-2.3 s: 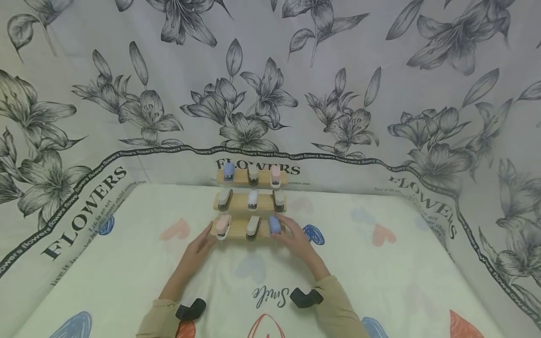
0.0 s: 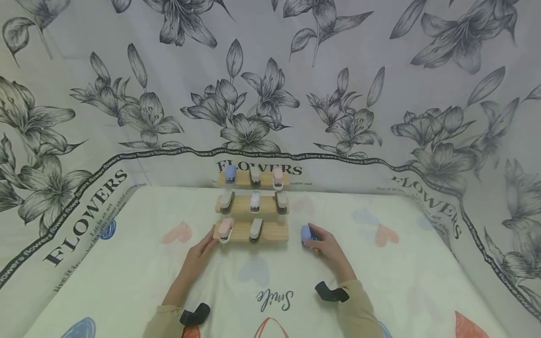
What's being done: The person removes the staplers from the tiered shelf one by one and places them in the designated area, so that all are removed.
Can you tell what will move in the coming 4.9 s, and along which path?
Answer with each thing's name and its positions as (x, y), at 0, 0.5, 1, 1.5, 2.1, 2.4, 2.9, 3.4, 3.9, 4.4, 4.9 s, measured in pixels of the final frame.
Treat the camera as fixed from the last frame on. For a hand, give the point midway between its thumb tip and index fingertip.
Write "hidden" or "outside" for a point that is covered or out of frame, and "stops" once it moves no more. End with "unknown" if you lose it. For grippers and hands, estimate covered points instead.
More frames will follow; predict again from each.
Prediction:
gray stapler: (255, 229) (255, 229) (255, 229) (255, 229) (256, 227) (259, 231) (280, 239) (312, 230) (323, 232) (328, 234) (328, 234)
right hand: (301, 234) (301, 234) (303, 226) (268, 231) (250, 226) (251, 231) (272, 237) (305, 229) (317, 229) (323, 231) (322, 232)

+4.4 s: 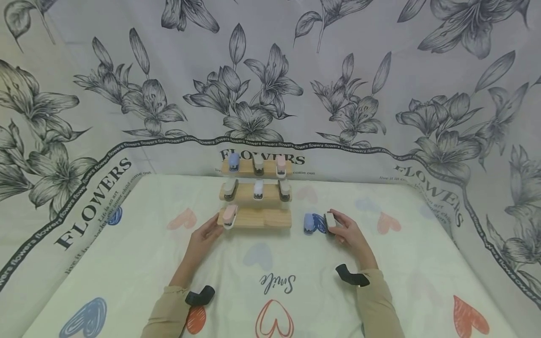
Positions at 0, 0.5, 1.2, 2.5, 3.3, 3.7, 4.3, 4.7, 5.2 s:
pink stapler: (229, 216) (229, 216) (229, 216) (229, 216) (229, 216) (230, 212) (234, 212) (236, 216) (242, 220)
right hand: (325, 219) (324, 221) (326, 223) (258, 219) (231, 211) (224, 211) (223, 213) (229, 215) (237, 219)

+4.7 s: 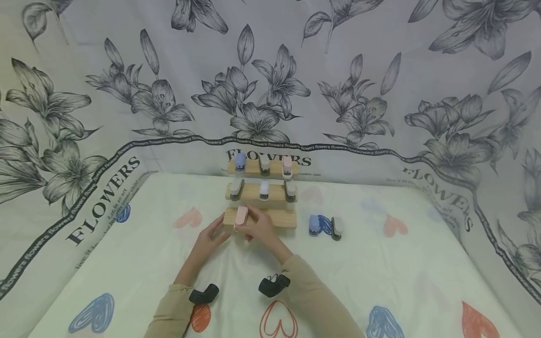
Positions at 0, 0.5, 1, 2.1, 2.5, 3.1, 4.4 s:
pink stapler: (242, 216) (248, 220) (258, 224) (282, 225) (302, 218) (337, 211) (357, 228)
right hand: (234, 216) (242, 219) (251, 223) (275, 223) (295, 217) (331, 208) (353, 227)

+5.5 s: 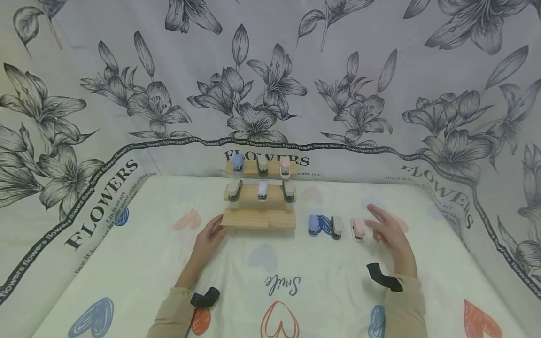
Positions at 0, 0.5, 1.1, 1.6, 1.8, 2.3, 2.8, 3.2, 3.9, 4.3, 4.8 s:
gray stapler: (288, 191) (288, 191) (288, 191) (289, 190) (288, 190) (286, 189) (291, 197) (303, 214) (315, 245) (314, 250) (315, 250)
right hand: (364, 213) (334, 202) (293, 186) (284, 186) (283, 186) (280, 187) (285, 197) (299, 211) (311, 245) (310, 250) (310, 252)

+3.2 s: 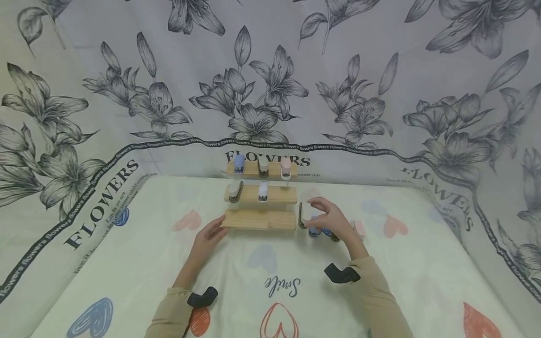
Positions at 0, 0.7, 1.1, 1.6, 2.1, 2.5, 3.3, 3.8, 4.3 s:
gray stapler: (304, 215) (316, 246) (315, 251) stops
right hand: (300, 212) (311, 246) (311, 251) (311, 253) (311, 253) (313, 247) (281, 205) (264, 194) (256, 189)

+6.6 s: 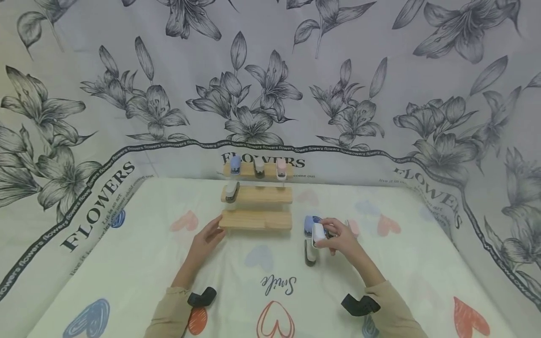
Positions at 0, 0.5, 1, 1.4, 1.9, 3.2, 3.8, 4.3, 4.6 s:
white stapler: (318, 234) (332, 249) (336, 253) stops
right hand: (312, 234) (325, 248) (329, 253) (329, 252) (330, 253) (245, 198) (228, 187) (225, 188) (232, 190)

